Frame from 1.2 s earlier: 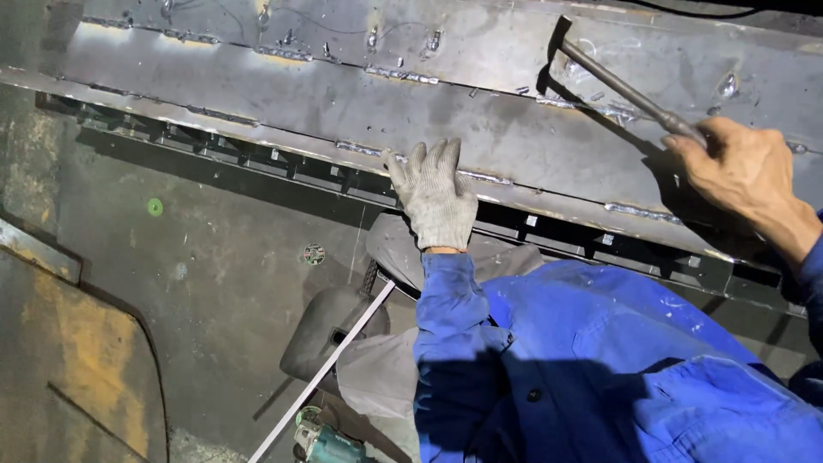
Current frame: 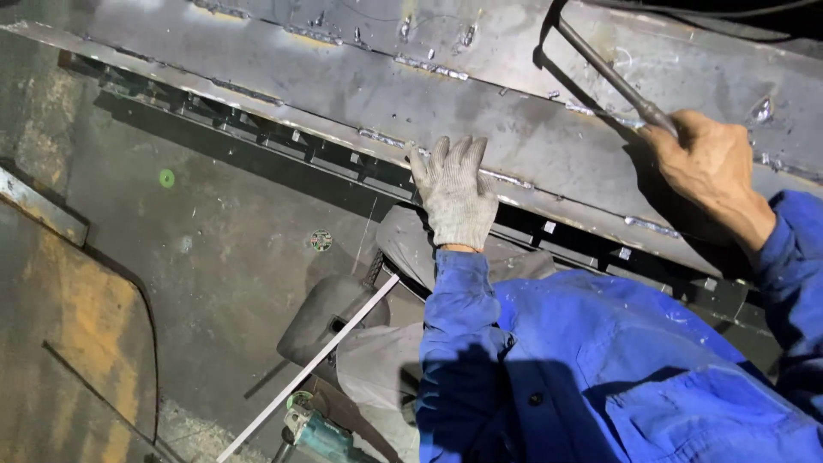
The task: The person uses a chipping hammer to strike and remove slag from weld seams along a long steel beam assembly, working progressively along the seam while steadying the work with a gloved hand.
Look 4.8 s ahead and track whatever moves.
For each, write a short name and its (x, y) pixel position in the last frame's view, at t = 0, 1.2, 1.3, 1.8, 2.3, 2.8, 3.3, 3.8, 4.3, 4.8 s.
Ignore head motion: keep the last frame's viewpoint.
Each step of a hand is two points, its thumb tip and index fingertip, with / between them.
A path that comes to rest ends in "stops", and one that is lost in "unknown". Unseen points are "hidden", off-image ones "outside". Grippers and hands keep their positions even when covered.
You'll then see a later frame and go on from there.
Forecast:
steel chipping hammer: (607, 72) (564, 90) (519, 78) (559, 83) (481, 72) (496, 88) (479, 32) (525, 59) (602, 34) (630, 70)
right hand: (648, 130)/(668, 134) (613, 142)/(628, 134) (564, 124)/(577, 120) (604, 137)/(618, 139) (521, 125)/(528, 113) (544, 148)/(554, 121) (539, 134)/(530, 127) (558, 138)/(562, 121) (616, 112)/(637, 94) (672, 130)/(683, 110)

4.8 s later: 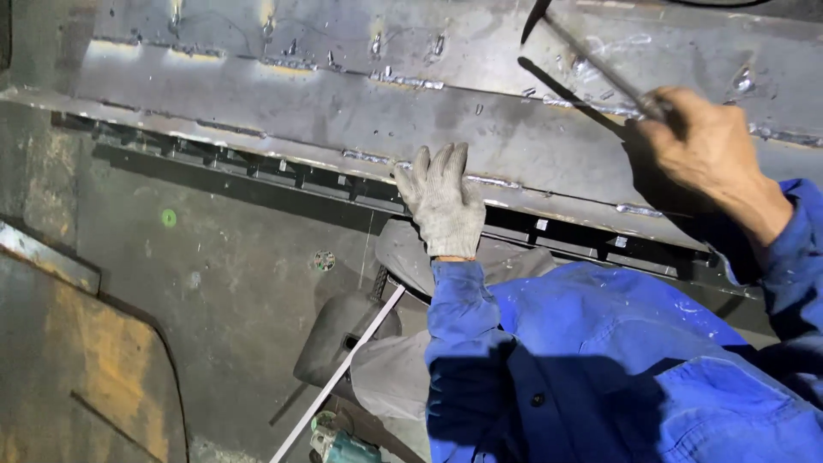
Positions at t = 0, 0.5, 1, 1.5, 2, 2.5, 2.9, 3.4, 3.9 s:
steel chipping hammer: (597, 63) (576, 68) (562, 67) (559, 77) (662, 78) (578, 61) (498, 87) (504, 105) (460, 116)
left hand: (466, 182)/(461, 141) (464, 176)/(464, 144) (464, 176)/(462, 144) (464, 176)/(463, 144) (463, 175)/(463, 143) (461, 175)/(458, 143) (457, 176)/(453, 145) (455, 176)/(453, 145) (453, 180)/(452, 155)
right hand: (647, 118)/(656, 97) (627, 123)/(635, 95) (604, 125)/(610, 97) (603, 133)/(613, 103) (696, 141)/(711, 136) (627, 119)/(636, 107) (560, 122)/(568, 107) (563, 137)/(569, 121) (525, 162)/(527, 140)

